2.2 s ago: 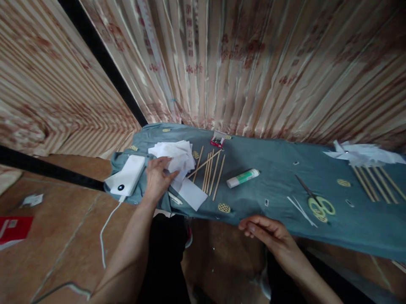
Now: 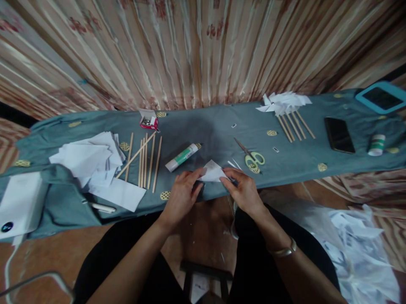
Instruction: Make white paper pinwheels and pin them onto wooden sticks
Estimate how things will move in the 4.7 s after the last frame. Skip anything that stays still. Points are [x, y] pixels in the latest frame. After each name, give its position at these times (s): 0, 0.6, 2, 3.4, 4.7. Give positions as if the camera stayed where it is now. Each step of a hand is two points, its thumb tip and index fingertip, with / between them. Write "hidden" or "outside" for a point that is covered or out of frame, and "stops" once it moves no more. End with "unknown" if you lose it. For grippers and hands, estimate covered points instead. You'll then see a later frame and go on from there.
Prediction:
white paper square: [212, 172] [211, 170] [212, 171] [212, 178] [206, 180]
left hand: [200, 183]/[204, 169] [210, 196]/[218, 182] [214, 201]/[218, 182] [192, 206]/[200, 193] [201, 188]/[212, 175]
right hand: [222, 178]/[219, 178] [219, 170]/[220, 173] [218, 170]/[220, 165] [233, 172]/[222, 179] [209, 190]/[203, 185]

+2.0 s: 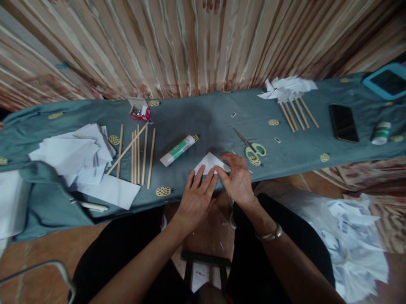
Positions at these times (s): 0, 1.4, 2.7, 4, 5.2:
white paper square: [210, 164] [210, 171] [204, 173] [200, 174] [200, 171]
left hand: [213, 196]/[217, 176] [190, 201]/[198, 188] [199, 183]/[210, 169] [194, 187]/[194, 189] [205, 201]/[206, 180]
right hand: [217, 164]/[219, 158] [233, 165]/[220, 172] [207, 184]/[201, 180] [212, 176]/[212, 179] [208, 170]/[211, 173]

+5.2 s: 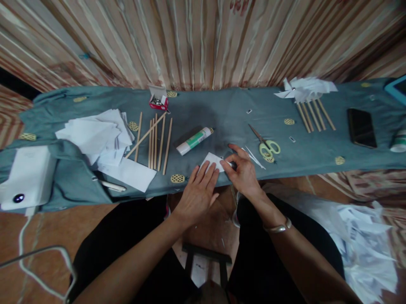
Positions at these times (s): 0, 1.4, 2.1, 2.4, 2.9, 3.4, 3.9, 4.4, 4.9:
left hand: [216, 191]/[219, 171] [213, 191]/[217, 171] [210, 190]/[218, 170] [199, 190]/[209, 170] [185, 198]/[192, 177] [190, 195]/[194, 174] [203, 171]/[197, 154] [213, 163]/[210, 162] [221, 162]/[215, 161]
right hand: [222, 161]/[224, 165] [234, 163]/[231, 157] [228, 164]/[230, 155] [231, 163]/[230, 154] [240, 163]/[230, 155] [218, 172]/[219, 158] [230, 169]/[224, 167] [230, 167]/[225, 166] [232, 163]/[232, 159]

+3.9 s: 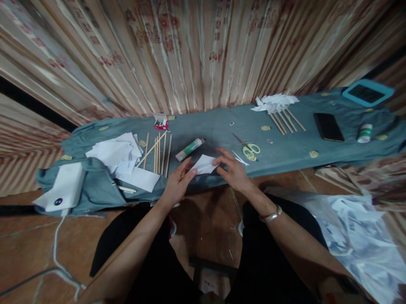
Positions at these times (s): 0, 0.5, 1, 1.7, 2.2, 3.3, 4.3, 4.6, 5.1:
left hand: [196, 169]/[192, 159] [204, 164]/[203, 164] [208, 161]/[206, 163] [210, 162]/[207, 161] [208, 162]/[205, 159] [205, 165]/[208, 163] [204, 174]/[211, 172] [204, 176]/[210, 174] [201, 173]/[208, 171]
right hand: [218, 168]/[213, 167] [217, 166]/[214, 165] [218, 162]/[219, 160] [221, 158]/[223, 157] [223, 155]/[226, 150] [213, 160]/[210, 171] [221, 162]/[219, 151] [219, 162]/[214, 159] [248, 152]/[247, 147]

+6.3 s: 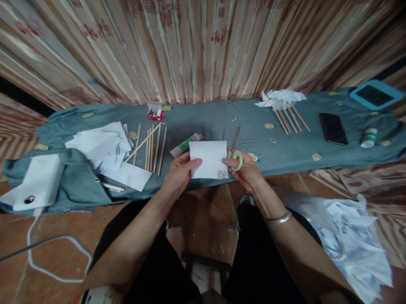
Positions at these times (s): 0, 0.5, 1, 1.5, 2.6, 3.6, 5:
white paper square: [209, 160] [207, 159] [186, 145] [191, 149] [191, 150] [197, 155] [188, 149]
green-handled scissors: [234, 152] [235, 151] [221, 177] [219, 180] [219, 180] [220, 180] [224, 181]
left hand: [204, 161]/[202, 153] [210, 163]/[205, 160] [189, 149]/[187, 145] [192, 154]/[191, 149] [192, 154]/[191, 149] [198, 159]/[196, 154] [191, 153]/[189, 149]
right hand: [220, 161]/[224, 152] [224, 157]/[225, 151] [220, 183]/[210, 180] [218, 188]/[209, 186] [217, 192]/[211, 186] [215, 191]/[210, 187] [225, 194]/[219, 191]

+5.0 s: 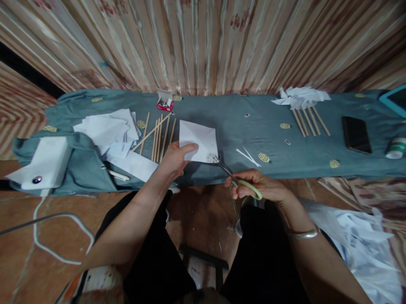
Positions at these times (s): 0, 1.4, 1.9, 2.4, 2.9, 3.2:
white paper square: [198, 142] [229, 145] [216, 143] stops
green-handled scissors: [235, 179] [256, 145] [246, 151] [238, 178] stops
left hand: [200, 147]/[198, 142] [218, 148]/[221, 149] [217, 145]/[212, 145] [211, 143]/[207, 142] [214, 145]/[210, 145] [215, 146]/[211, 145]
right hand: [235, 194]/[227, 189] [243, 146]/[246, 145] [237, 152]/[234, 152] [237, 184]/[224, 185] [236, 184]/[225, 185] [234, 187]/[225, 185]

